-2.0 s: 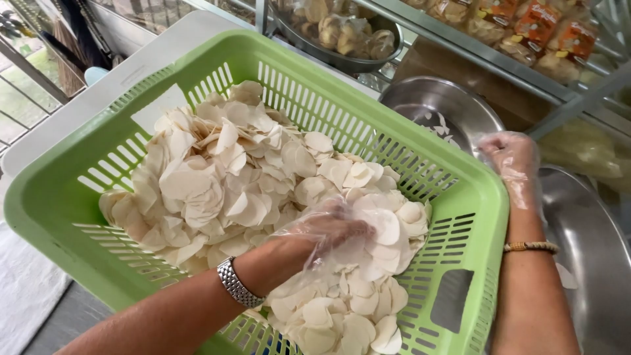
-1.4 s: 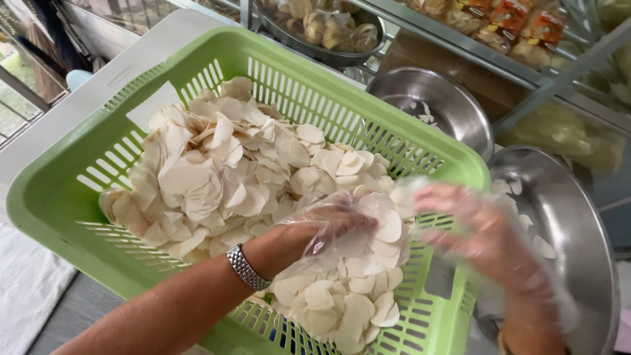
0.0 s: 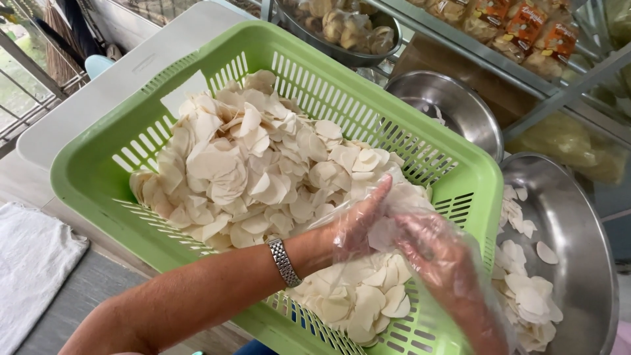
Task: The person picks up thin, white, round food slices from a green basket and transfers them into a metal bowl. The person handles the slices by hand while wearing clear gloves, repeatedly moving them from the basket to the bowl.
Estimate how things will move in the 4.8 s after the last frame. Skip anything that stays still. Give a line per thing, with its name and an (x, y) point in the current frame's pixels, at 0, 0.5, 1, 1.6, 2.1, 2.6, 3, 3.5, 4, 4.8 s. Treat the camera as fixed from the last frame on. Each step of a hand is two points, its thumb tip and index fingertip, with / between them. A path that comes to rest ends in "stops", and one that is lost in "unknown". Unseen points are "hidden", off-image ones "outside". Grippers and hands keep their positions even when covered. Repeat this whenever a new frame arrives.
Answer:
handful of white round slices: (394, 212) (414, 226) (400, 238) (400, 250) (392, 253) (397, 256) (390, 255) (402, 254) (402, 258) (384, 235)
thin white slice: hidden (432, 216) (464, 230) (535, 265) hidden hidden hidden hidden hidden hidden
left hand: (389, 174)/(428, 204) (435, 206)/(404, 207) (381, 219)/(386, 206) (401, 232)/(409, 230) (397, 229)/(406, 223) (413, 239)/(410, 240) (405, 238)/(385, 243) (411, 244)/(385, 231) (403, 230)/(399, 242) (376, 236)/(373, 236)
right hand: (397, 240)/(399, 217) (444, 230)/(451, 218) (468, 236)/(477, 227) (534, 280)/(547, 270) (421, 265)/(421, 248) (449, 246)/(429, 246) (421, 260)/(417, 248) (470, 259)/(460, 249) (498, 257)/(500, 247) (395, 250)/(414, 216)

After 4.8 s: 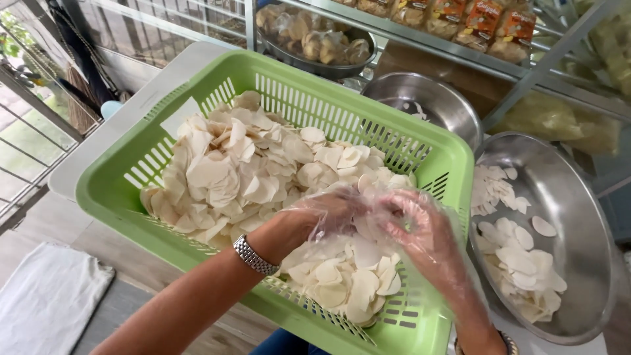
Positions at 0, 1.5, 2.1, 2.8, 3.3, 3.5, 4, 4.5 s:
handful of white round slices: (370, 219) (370, 195) (377, 206) (372, 193) (380, 202) (383, 209) (388, 208) (383, 214)
left hand: (363, 221)/(359, 221) (375, 180)/(365, 185) (372, 190)/(365, 193) (358, 182)/(359, 190) (360, 192)/(368, 189) (381, 196)/(388, 196) (382, 197)/(376, 195) (396, 200)/(381, 203)
right hand: (377, 228)/(389, 194) (377, 209)/(386, 194) (389, 202)/(392, 189) (430, 120)/(431, 120) (398, 177)/(398, 166) (394, 210)/(398, 188) (414, 193)/(412, 195) (399, 202)/(403, 191)

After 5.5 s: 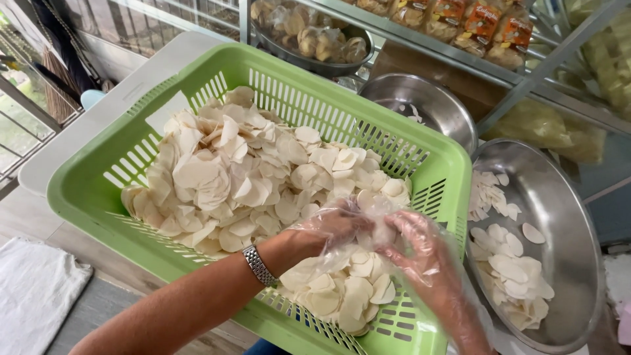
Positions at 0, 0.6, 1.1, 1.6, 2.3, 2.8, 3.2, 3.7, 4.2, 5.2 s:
handful of white round slices: (375, 222) (371, 228) (370, 220) (371, 219) (380, 234) (385, 229) (382, 232) (377, 224) (363, 227) (375, 225)
white slice fragment: hidden hidden hidden hidden hidden hidden hidden (398, 216) (502, 87) hidden
left hand: (372, 219)/(368, 229) (364, 224)/(348, 215) (362, 212)/(348, 214) (364, 191)/(388, 215) (383, 220)/(367, 223) (358, 212)/(375, 217) (369, 220)/(380, 217) (360, 228)/(370, 213) (352, 220)/(348, 229) (351, 219)/(359, 208)
right hand: (381, 249)/(393, 215) (521, 176)/(527, 170) (372, 252)/(383, 216) (388, 226)/(390, 221) (411, 225)/(411, 209) (409, 239)/(409, 220) (402, 228)/(405, 213) (394, 223)/(395, 202) (510, 91)/(495, 100) (409, 231)/(414, 225)

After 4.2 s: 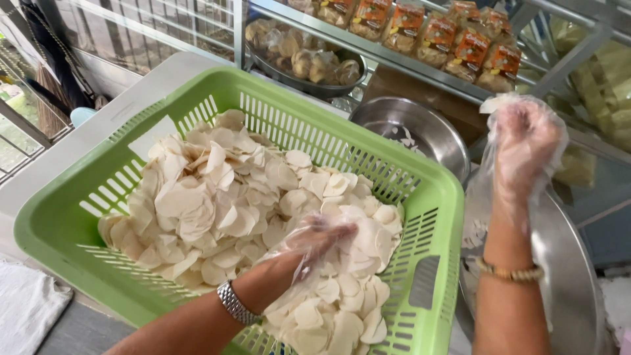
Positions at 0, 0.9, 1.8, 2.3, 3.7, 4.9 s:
thin white slice: hidden (394, 245) (450, 146) (462, 162) hidden hidden
left hand: (350, 232)/(345, 241) (349, 231)/(357, 220) (334, 225)/(351, 221) (334, 213)/(357, 215) (362, 213)/(356, 221) (378, 222)/(357, 234)
right hand: (504, 108)/(490, 117) (406, 244)/(411, 238) (465, 130)/(464, 131) (467, 169)/(470, 155) (557, 236)/(545, 229) (422, 236)/(425, 230)

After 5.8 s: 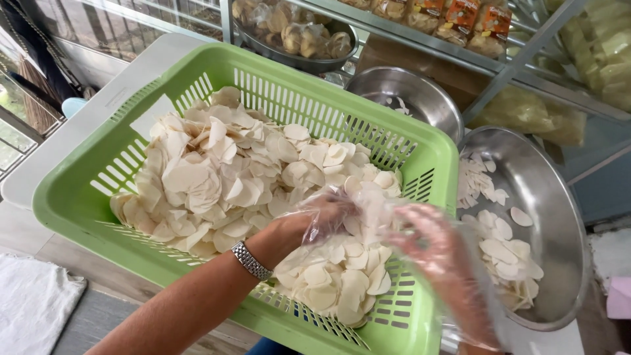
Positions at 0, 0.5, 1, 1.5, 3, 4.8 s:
handful of white round slices: (367, 212) (365, 208) (359, 213) (359, 214) (371, 240) (355, 247)
left hand: (358, 210)/(365, 214) (358, 203)/(365, 214) (348, 209)/(353, 209) (357, 211)/(357, 223) (376, 226)/(376, 235) (364, 225)/(342, 245)
right hand: (396, 236)/(397, 207) (396, 223)/(390, 210) (453, 94)/(448, 98) (367, 234)/(372, 207) (396, 230)/(398, 214) (368, 247)/(373, 221)

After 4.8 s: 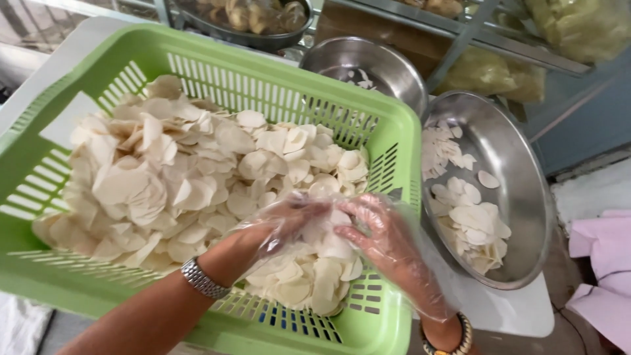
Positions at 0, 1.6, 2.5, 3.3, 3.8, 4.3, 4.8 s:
handful of white round slices: (325, 229) (320, 224) (330, 208) (340, 213) (335, 207) stops
left hand: (332, 205)/(312, 228) (324, 209)/(325, 218) (324, 186)/(331, 203) (336, 188)/(336, 196) (334, 202)/(320, 202) (336, 205)/(338, 210) (341, 210)/(338, 208)
right hand: (341, 226)/(344, 199) (478, 229)/(478, 222) (420, 133)/(408, 133) (453, 194)/(456, 174) (492, 203)/(500, 201) (356, 224)/(360, 204) (357, 224)/(360, 203)

